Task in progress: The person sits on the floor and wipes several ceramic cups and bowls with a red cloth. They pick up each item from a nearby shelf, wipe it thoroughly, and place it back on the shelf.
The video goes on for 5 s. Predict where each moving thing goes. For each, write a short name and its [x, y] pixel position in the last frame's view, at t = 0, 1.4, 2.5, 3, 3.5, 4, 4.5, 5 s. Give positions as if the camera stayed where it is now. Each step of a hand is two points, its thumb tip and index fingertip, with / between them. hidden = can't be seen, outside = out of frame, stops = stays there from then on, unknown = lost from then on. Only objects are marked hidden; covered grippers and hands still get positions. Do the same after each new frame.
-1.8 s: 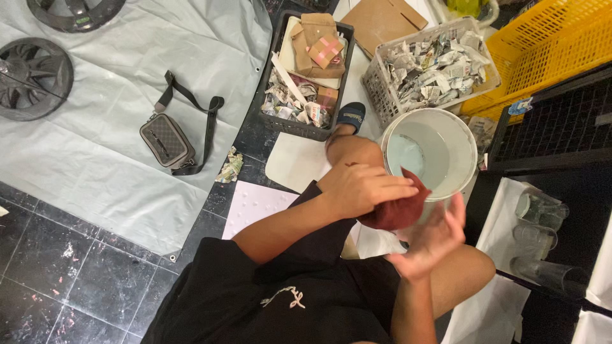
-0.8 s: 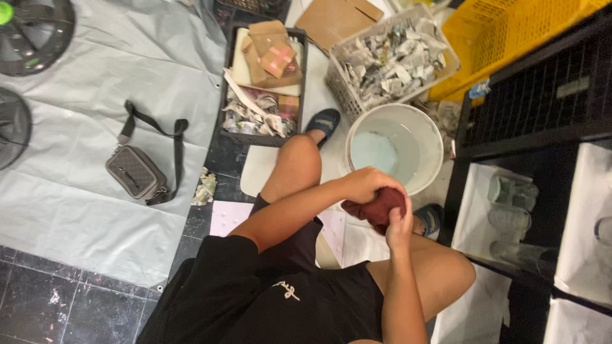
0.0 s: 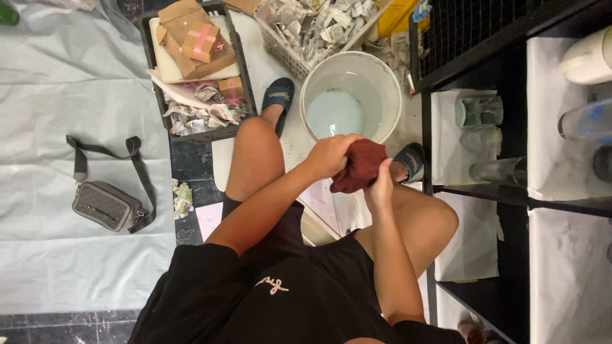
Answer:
red cloth: [360, 164] [352, 153] [347, 172] [360, 181] [367, 177] [382, 171] [371, 164] [351, 168]
striped ceramic cup: hidden hidden [332, 176] [351, 160] [348, 172] [343, 174] [339, 153] [332, 167]
left hand: [347, 154]/[363, 138] [338, 152]/[349, 141] [358, 134]/[353, 130] [360, 187]/[369, 136] [360, 181]/[357, 159] [353, 165]/[349, 164] [340, 136]/[343, 152] [342, 156]/[333, 164]
right hand: [392, 162]/[371, 151] [332, 177]/[388, 139] [348, 170]/[348, 158] [348, 172]/[355, 155] [345, 174]/[355, 162] [357, 185]/[368, 173] [355, 179]/[366, 160] [339, 184]/[340, 173]

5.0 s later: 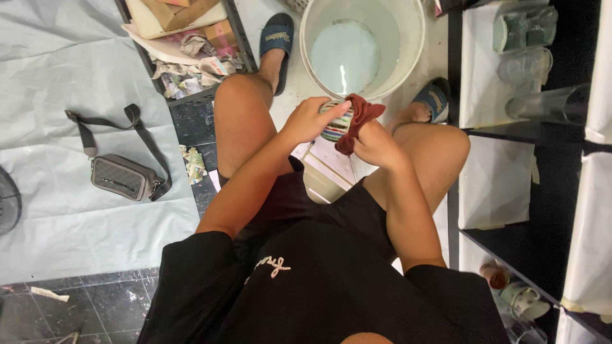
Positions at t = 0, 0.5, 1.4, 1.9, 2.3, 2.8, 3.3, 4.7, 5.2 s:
red cloth: [358, 118] [348, 130] [353, 119] [343, 141] [438, 182] [478, 271] [536, 231] [578, 280] [467, 240]
striped ceramic cup: [337, 120] [337, 111] [330, 125] [344, 114] [403, 123] [499, 237] outside outside outside
left hand: [345, 107]/[337, 117] [345, 114]/[332, 102] [335, 101]/[339, 109] [342, 120]/[337, 96] [394, 158]/[390, 87] [471, 260]/[520, 208] [471, 217]/[490, 189] [596, 104]/outside outside
right hand: [346, 139]/[346, 126] [338, 129]/[327, 121] [333, 141]/[322, 130] [357, 106]/[346, 99] [434, 166]/[461, 126] [478, 262]/[536, 230] outside [596, 277]/outside [481, 232]/[521, 221]

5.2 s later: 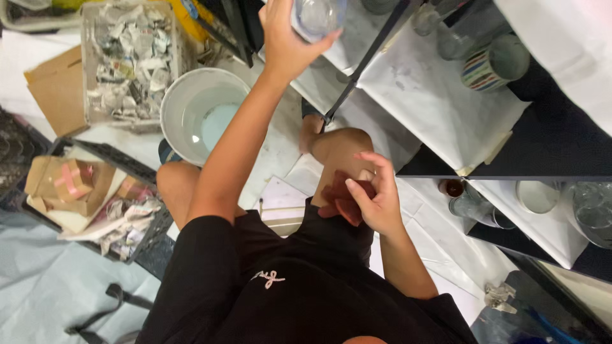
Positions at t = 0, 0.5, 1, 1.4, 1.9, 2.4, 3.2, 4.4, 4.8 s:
red cloth: [346, 198] [278, 220] [266, 212] [211, 155] [228, 172] [227, 144] [247, 170] [247, 163] [221, 117]
clear glass with blue print: [318, 16] [201, 116] [195, 131] [196, 171] [194, 169] [180, 172] [213, 190] [190, 162] [195, 157]
left hand: [336, 33]/outside [212, 131]/[195, 106] [210, 146]/[191, 123] [205, 185]/[193, 158] [201, 171]/[197, 151] [197, 173]/[187, 157] [200, 181]/[206, 178] [168, 154]/[188, 144] [168, 155]/[196, 145]
right hand: [351, 184]/[362, 156] [277, 202]/[276, 182] [267, 189]/[264, 176] [228, 152]/[239, 121] [227, 157]/[218, 154] [237, 133]/[223, 120] [243, 195]/[233, 193] [252, 141]/[247, 130] [230, 159]/[226, 144]

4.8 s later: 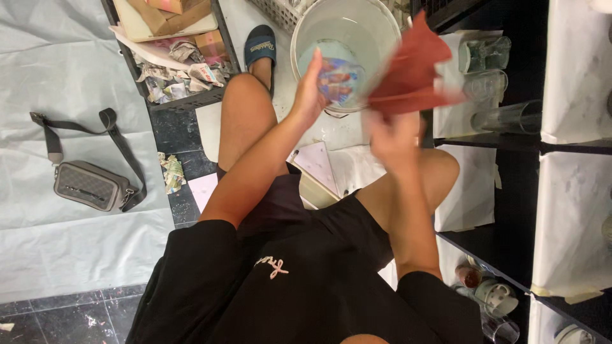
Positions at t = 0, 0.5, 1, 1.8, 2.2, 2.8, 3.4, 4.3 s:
red cloth: [411, 76] [368, 126] [358, 121] [376, 99] [370, 103] [362, 110] [353, 111] [343, 141]
clear glass with blue print: [339, 81] [348, 111] [345, 96] [344, 131] [336, 127] [323, 112] [332, 115] [345, 118]
left hand: [315, 54]/[338, 67] [350, 92]/[349, 88] [336, 71]/[349, 70] [349, 108]/[357, 122] [333, 99]/[351, 111] [316, 76]/[341, 94] [347, 93]/[357, 94] [355, 118]/[355, 114]
right hand: [377, 117]/[382, 99] [327, 143]/[342, 109] [365, 125]/[352, 97] [379, 110]/[387, 82] [361, 113]/[387, 80] [389, 118]/[395, 92] [316, 180]/[310, 143] [348, 145]/[339, 121]

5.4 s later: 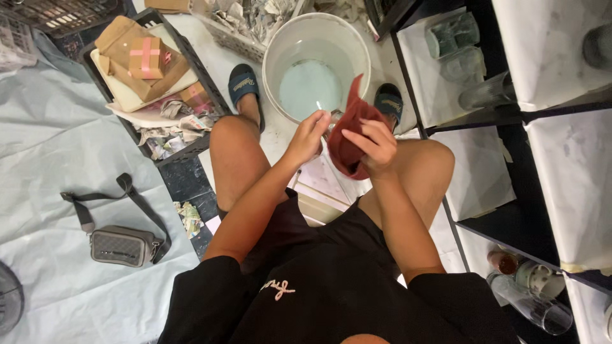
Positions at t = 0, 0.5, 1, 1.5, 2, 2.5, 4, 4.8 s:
red cloth: [354, 136] [344, 140] [346, 140] [349, 141] [348, 151] [349, 146] [342, 140] [351, 147]
left hand: [329, 118]/[334, 123] [336, 129]/[332, 115] [328, 121]/[337, 106] [325, 118]/[331, 125] [332, 134]/[343, 113] [322, 122]/[325, 135] [324, 124]/[328, 135] [328, 149]/[336, 113]
right hand: [351, 142]/[347, 128] [355, 128]/[357, 117] [364, 135]/[360, 123] [358, 133]/[361, 117] [352, 140]/[351, 137] [360, 143]/[360, 127] [348, 132]/[349, 120] [354, 137]/[355, 132]

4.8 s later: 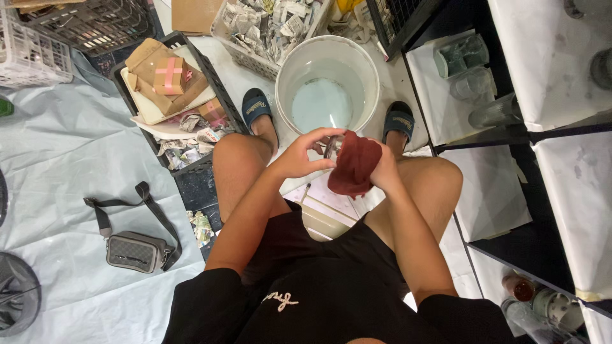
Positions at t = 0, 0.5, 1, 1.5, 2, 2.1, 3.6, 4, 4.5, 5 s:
red cloth: [355, 164] [341, 159] [335, 155] [319, 148] [332, 161] [332, 161] [331, 161] [347, 145] [342, 151] [347, 161]
clear glass with blue print: [332, 149] [320, 153] hidden hidden hidden hidden [311, 141] [324, 132] [318, 137] [323, 143]
left hand: [332, 165]/[341, 132] [325, 136]/[331, 150] [316, 129]/[325, 138] [296, 124]/[307, 129] [309, 130]/[314, 139] [309, 130]/[314, 140] [310, 137]/[307, 138] [309, 131]/[312, 141] [319, 139]/[321, 137] [315, 160]/[324, 130]
right hand: [358, 155]/[360, 150] [351, 152]/[349, 142] [348, 138]/[366, 115] [335, 153]/[335, 152] [338, 161]/[328, 156] [338, 162]/[328, 158] [335, 159]/[328, 153] [344, 155]/[340, 154] [341, 163]/[328, 155] [350, 156]/[341, 150]

